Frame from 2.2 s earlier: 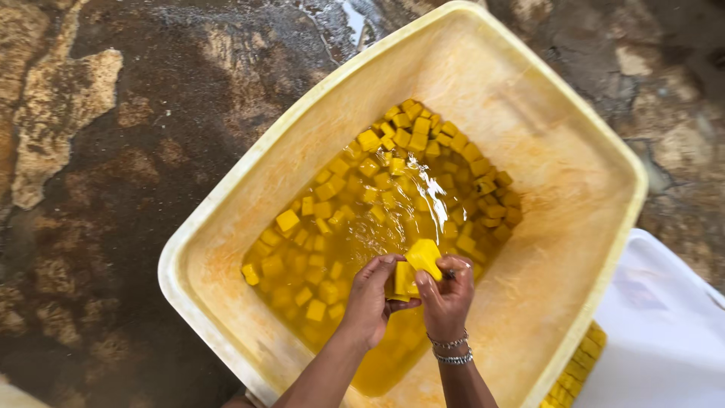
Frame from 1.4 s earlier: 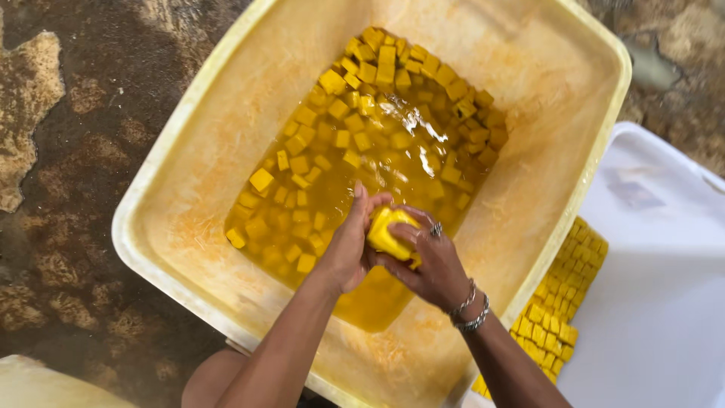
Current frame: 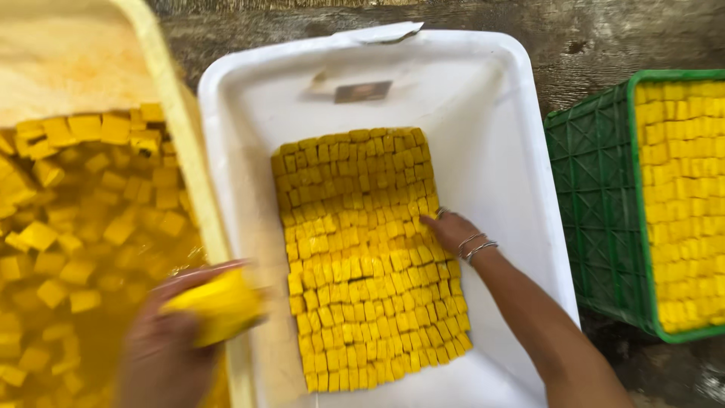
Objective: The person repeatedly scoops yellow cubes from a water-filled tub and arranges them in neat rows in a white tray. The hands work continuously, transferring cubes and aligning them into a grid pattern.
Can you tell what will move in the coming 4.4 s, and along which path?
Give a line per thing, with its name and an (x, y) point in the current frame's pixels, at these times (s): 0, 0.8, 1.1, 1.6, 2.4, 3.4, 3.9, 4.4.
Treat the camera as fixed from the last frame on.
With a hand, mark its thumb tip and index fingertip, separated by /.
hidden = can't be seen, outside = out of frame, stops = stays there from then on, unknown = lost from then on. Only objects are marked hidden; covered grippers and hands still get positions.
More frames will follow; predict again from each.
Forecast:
handful of yellow cubes: (217, 306) (419, 244) (412, 241) hidden hidden hidden hidden hidden
left hand: (192, 310)/(212, 277) (427, 249)/(412, 227) (411, 250)/(405, 232) (415, 253)/(398, 229) outside outside (173, 370)/(156, 378) (176, 366)/(170, 357)
right hand: (436, 229)/(424, 217) (433, 244)/(418, 227) (423, 241)/(421, 231) (440, 236)/(425, 224) (217, 316)/(216, 315) (219, 301)/(229, 284) (215, 315)/(213, 295) (207, 303)/(216, 279)

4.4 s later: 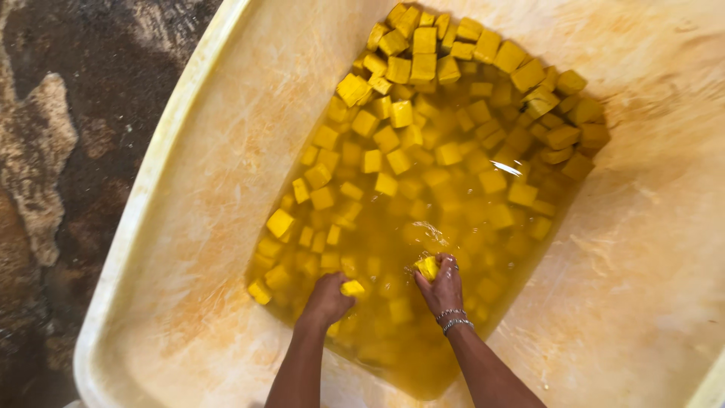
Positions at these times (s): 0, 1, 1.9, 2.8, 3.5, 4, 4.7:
handful of yellow cubes: (427, 267) (409, 206) (423, 197) (491, 196) (682, 381) (593, 307) (582, 323)
handful of yellow cubes: (351, 289) hidden (388, 192) (412, 216) outside (628, 324) (598, 305)
left hand: (353, 302)/(346, 287) (384, 308)/(375, 281) (397, 195)/(378, 175) (427, 222)/(410, 201) outside (654, 325)/(615, 302) (607, 316)/(592, 288)
right hand: (416, 272)/(439, 258) (399, 214)/(422, 198) (423, 211)/(430, 190) (487, 207)/(492, 169) (698, 378)/(681, 360) (591, 318)/(602, 294) (590, 331)/(579, 320)

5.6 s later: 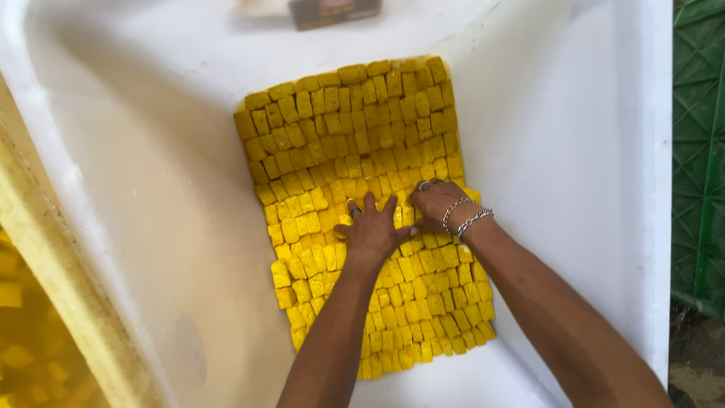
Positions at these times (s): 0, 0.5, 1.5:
left hand: (415, 233)/(391, 201) (398, 245)/(381, 217) (379, 245)/(370, 216)
right hand: (419, 228)/(420, 206) (419, 229)/(409, 209) (382, 243)/(378, 222)

